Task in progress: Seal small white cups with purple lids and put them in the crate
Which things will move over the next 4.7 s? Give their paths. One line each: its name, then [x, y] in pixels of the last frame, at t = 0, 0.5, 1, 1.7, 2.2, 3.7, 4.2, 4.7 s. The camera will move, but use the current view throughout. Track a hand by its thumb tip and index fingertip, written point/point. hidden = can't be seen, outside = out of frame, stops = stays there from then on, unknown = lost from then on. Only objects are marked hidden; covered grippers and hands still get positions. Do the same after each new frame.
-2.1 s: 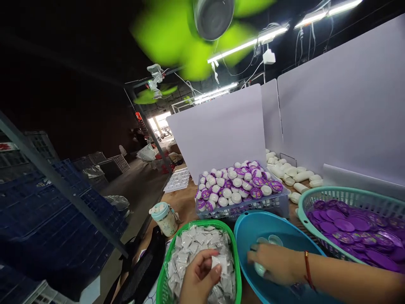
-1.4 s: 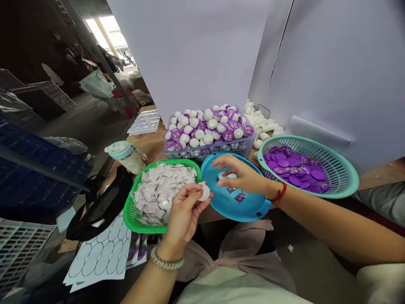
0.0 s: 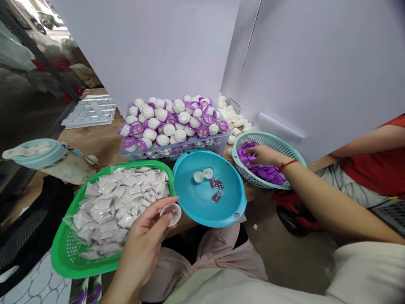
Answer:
small white cup: [170, 215] [185, 208] [176, 233] [174, 231] [153, 235] [125, 107] hidden hidden
small white cup: [199, 177] [199, 177] [199, 177] [199, 177] [199, 177] [199, 177] [199, 177] [190, 179]
round purple lid: [251, 155] [231, 189] [192, 222] [191, 208] [176, 214] hidden hidden hidden
small purple foil packet: [170, 213] [189, 205] hidden hidden hidden hidden hidden hidden
left hand: [178, 210]/[175, 199] [194, 203]/[190, 193] [196, 217]/[197, 197] [191, 231]/[189, 203] [177, 217]/[173, 222] [124, 220]/[135, 209] [126, 208]/[127, 191] [117, 195]/[123, 192]
right hand: [248, 159]/[243, 154] [233, 184]/[228, 174] [198, 226]/[185, 217] [190, 241]/[187, 213] [184, 230]/[175, 213] [132, 118]/[131, 114] [162, 155]/[161, 151] [189, 186]/[176, 176]

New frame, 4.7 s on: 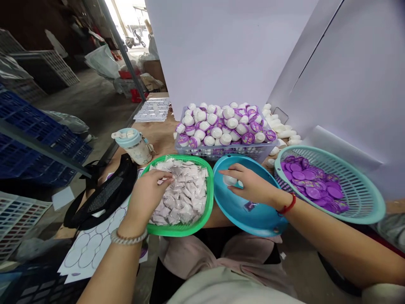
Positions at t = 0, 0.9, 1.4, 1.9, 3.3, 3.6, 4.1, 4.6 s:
small white cup: [228, 180] [230, 212] [234, 209] [228, 204] [259, 214] [262, 222] [253, 229] [243, 243]
round purple lid: hidden hidden hidden hidden hidden [299, 224] [255, 226] [241, 234]
white sachet: [166, 178] [231, 209] [236, 207] [228, 202] hidden hidden hidden hidden
small purple foil packet: [250, 205] [252, 204] [253, 203] [249, 208] [257, 213] [260, 219] hidden hidden
left hand: [172, 178]/[174, 177] [232, 213]/[228, 216] [251, 210]/[244, 201] [238, 199]/[237, 194] [270, 210]/[267, 205] [273, 216]/[267, 209] [261, 230]/[260, 213] [252, 249]/[243, 221]
right hand: [229, 186]/[217, 174] [231, 219]/[223, 192] [254, 205]/[247, 195] [251, 203]/[252, 204] unknown

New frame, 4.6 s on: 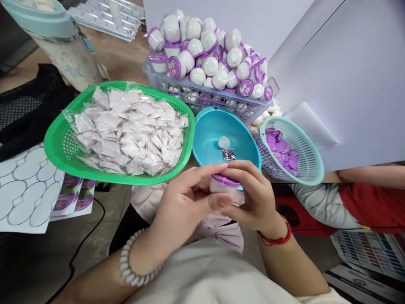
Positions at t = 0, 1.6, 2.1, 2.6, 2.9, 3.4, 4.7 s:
small white cup: [224, 191] [261, 41] hidden hidden hidden hidden hidden
small white cup: [224, 143] [224, 143] [224, 143] [224, 143] [224, 143] [224, 143] [195, 155]
round purple lid: [225, 180] [259, 37] hidden hidden hidden hidden hidden
white sachet: hidden hidden hidden hidden hidden [116, 129] [215, 134]
right hand: [219, 209]/[218, 179] [261, 42]/[258, 42] [202, 113]/[197, 103] [232, 48]/[233, 34] [228, 9]/outside [241, 19]/[240, 11] [225, 153]/[223, 151]

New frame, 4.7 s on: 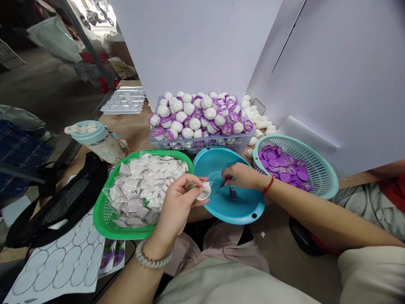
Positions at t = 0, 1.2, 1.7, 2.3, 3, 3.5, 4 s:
small white cup: [202, 191] [204, 197] [212, 197] [219, 199] [211, 207] [212, 211] [210, 212]
round purple lid: hidden [284, 171] [225, 191] [218, 195] [198, 206] [194, 214] [187, 219]
small purple foil packet: [227, 178] [215, 192] [215, 193] hidden hidden hidden hidden
left hand: [209, 184]/[201, 187] [217, 192]/[204, 193] [225, 191]/[212, 183] [221, 213]/[215, 182] [198, 225]/[195, 207] [193, 229]/[190, 213] [185, 236]/[181, 233]
right hand: [227, 185]/[225, 183] [289, 175]/[282, 170] [234, 203]/[229, 193] [218, 209]/[210, 196] [202, 234]/[204, 216] [202, 238]/[206, 213] [193, 248]/[193, 212]

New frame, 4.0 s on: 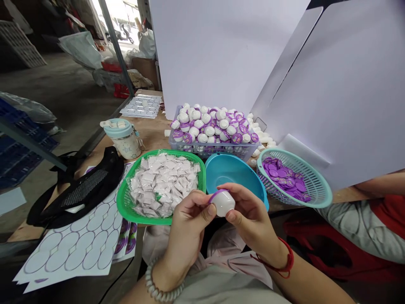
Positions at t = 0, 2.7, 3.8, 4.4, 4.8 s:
small purple foil packet: [238, 194] [238, 194] [253, 181] hidden hidden
blue plastic basin: [235, 182] [235, 182] [235, 182] [258, 209] [250, 211]
left hand: [219, 205]/[211, 206] [158, 166]/[156, 169] [211, 208]/[225, 196] [248, 241]/[246, 242] [235, 243]/[239, 242]
right hand: [226, 212]/[222, 190] [226, 159]/[224, 151] [251, 179]/[250, 182] [249, 169]/[248, 166] [238, 167]/[241, 164]

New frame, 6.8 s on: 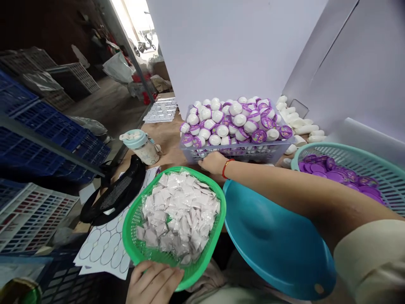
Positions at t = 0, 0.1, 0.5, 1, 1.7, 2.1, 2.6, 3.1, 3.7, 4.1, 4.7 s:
nested white cups: hidden hidden [212, 250] [250, 246] [239, 253] [236, 253] [239, 258] [227, 247] [245, 247] [234, 248] [248, 232]
stack of white cups: hidden hidden [271, 169] [271, 169] [271, 169] [271, 169] [271, 169] [271, 169] [242, 215] [273, 162] [279, 186]
right hand: [207, 165]/[203, 164] [208, 165]/[206, 164] [218, 279]/[221, 249] [263, 276]/[268, 273] [273, 254]/[270, 259] [286, 168]/[282, 169] [266, 165]/[266, 163] [251, 156]/[254, 153] [245, 234]/[231, 202] [281, 171]/[270, 156] [264, 208]/[260, 207]

